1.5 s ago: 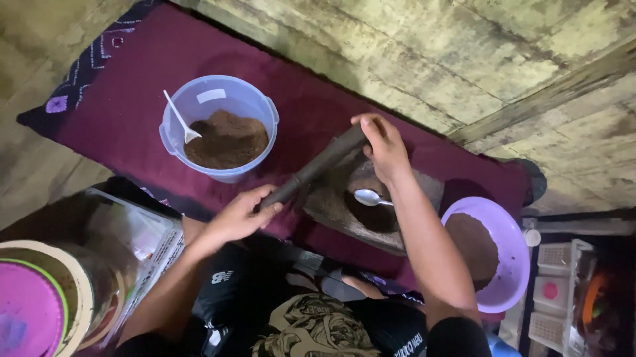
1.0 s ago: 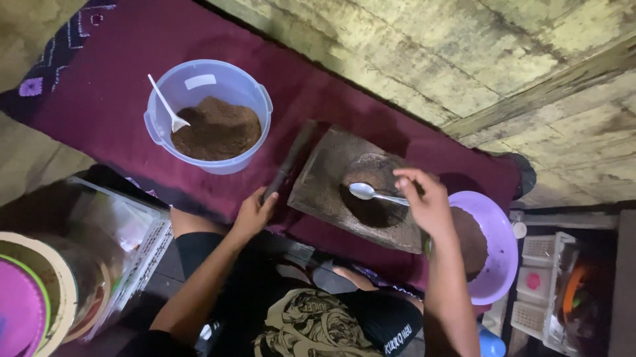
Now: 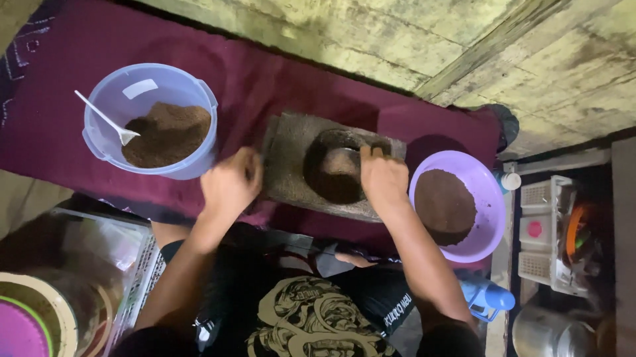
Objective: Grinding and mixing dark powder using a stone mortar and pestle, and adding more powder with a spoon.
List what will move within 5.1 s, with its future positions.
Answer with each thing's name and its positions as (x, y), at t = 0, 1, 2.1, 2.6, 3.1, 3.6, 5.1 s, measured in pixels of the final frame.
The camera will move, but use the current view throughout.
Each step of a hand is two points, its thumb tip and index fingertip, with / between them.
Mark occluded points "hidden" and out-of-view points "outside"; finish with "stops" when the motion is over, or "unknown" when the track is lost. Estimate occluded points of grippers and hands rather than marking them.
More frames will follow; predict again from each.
metal spoon: (356, 151) (352, 155) (339, 150) (358, 162) (358, 186) (365, 168) (354, 183)
left hand: (256, 162)/(251, 162) (315, 112)/(309, 117) stops
right hand: (370, 160)/(368, 160) (366, 171)/(367, 166) (348, 166)/(345, 158) (357, 166)/(362, 163) (362, 191)/(344, 186) (372, 184)/(371, 188) (363, 184)/(371, 188)

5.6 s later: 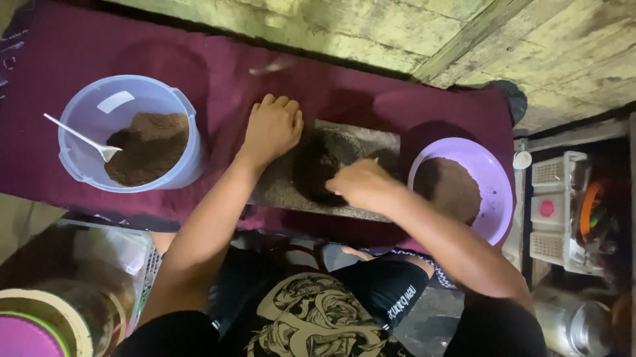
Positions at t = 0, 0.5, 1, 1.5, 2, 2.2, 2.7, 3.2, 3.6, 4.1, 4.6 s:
metal spoon: (348, 180) (348, 170) (342, 150) (350, 154) (352, 166) (345, 165) (337, 171) (341, 168) (350, 181) (366, 156) (336, 143)
right hand: (351, 190)/(347, 195) (334, 189)/(337, 192) (330, 160)/(333, 160) (336, 158)/(333, 145) (346, 160)/(350, 162) (352, 171)/(355, 182) (321, 165)/(322, 172) (334, 172)/(337, 170) (333, 189)/(339, 194) (356, 166)/(362, 173) (352, 146)/(354, 146)

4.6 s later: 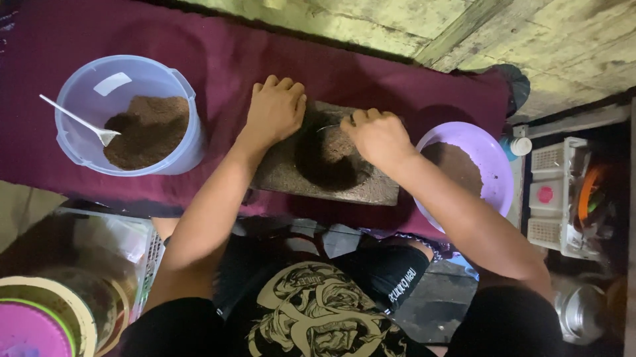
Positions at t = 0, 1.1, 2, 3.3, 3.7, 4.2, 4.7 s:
metal spoon: (339, 125) (351, 150) (339, 134) (352, 158) (346, 163) (344, 173) (352, 136)
right hand: (355, 128)/(356, 128) (372, 163)/(367, 158) (343, 142)/(344, 137) (366, 171)/(364, 169) (359, 175)/(361, 181) (358, 176)/(355, 180) (370, 133)/(376, 143)

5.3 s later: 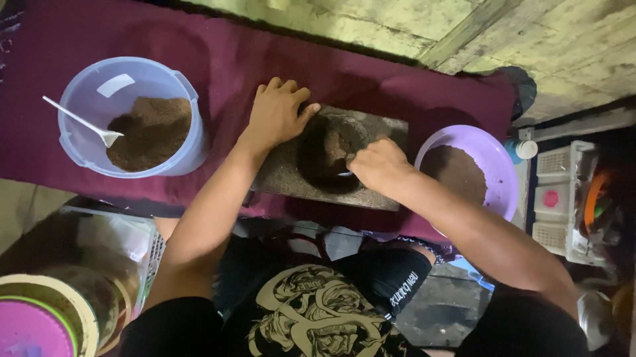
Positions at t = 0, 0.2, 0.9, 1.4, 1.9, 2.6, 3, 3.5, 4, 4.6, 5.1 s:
metal spoon: (352, 171) (354, 170) (354, 174) (349, 176) (340, 147) (344, 146) (332, 150) (325, 153) (343, 158) (359, 139) (358, 160)
right hand: (362, 165)/(367, 175) (343, 168)/(366, 180) (355, 173)/(366, 187) (363, 183)/(364, 183) (349, 154)/(338, 150) (349, 151)/(335, 139) (340, 158)/(334, 151) (339, 154)/(325, 147) (329, 168)/(322, 164) (341, 143)/(334, 141) (354, 160)/(358, 174)

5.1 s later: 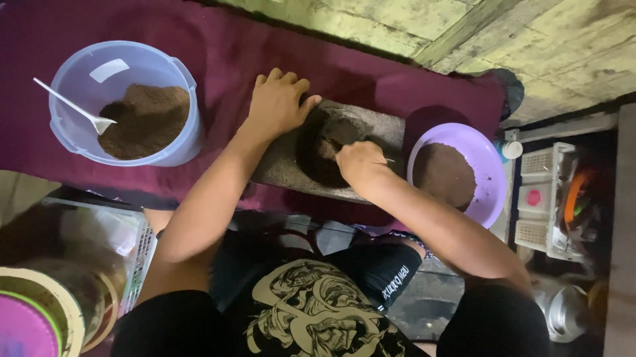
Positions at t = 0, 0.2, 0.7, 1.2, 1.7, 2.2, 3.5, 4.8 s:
metal spoon: (354, 155) (358, 156) (349, 146) (348, 142) (355, 161) (342, 154) (362, 157) (364, 155)
right hand: (350, 155)/(354, 169) (357, 154)/(359, 166) (346, 150)/(346, 159) (345, 133)/(343, 132) (349, 161)/(353, 171) (329, 147)/(328, 150) (356, 169)/(359, 175) (351, 165)/(356, 171)

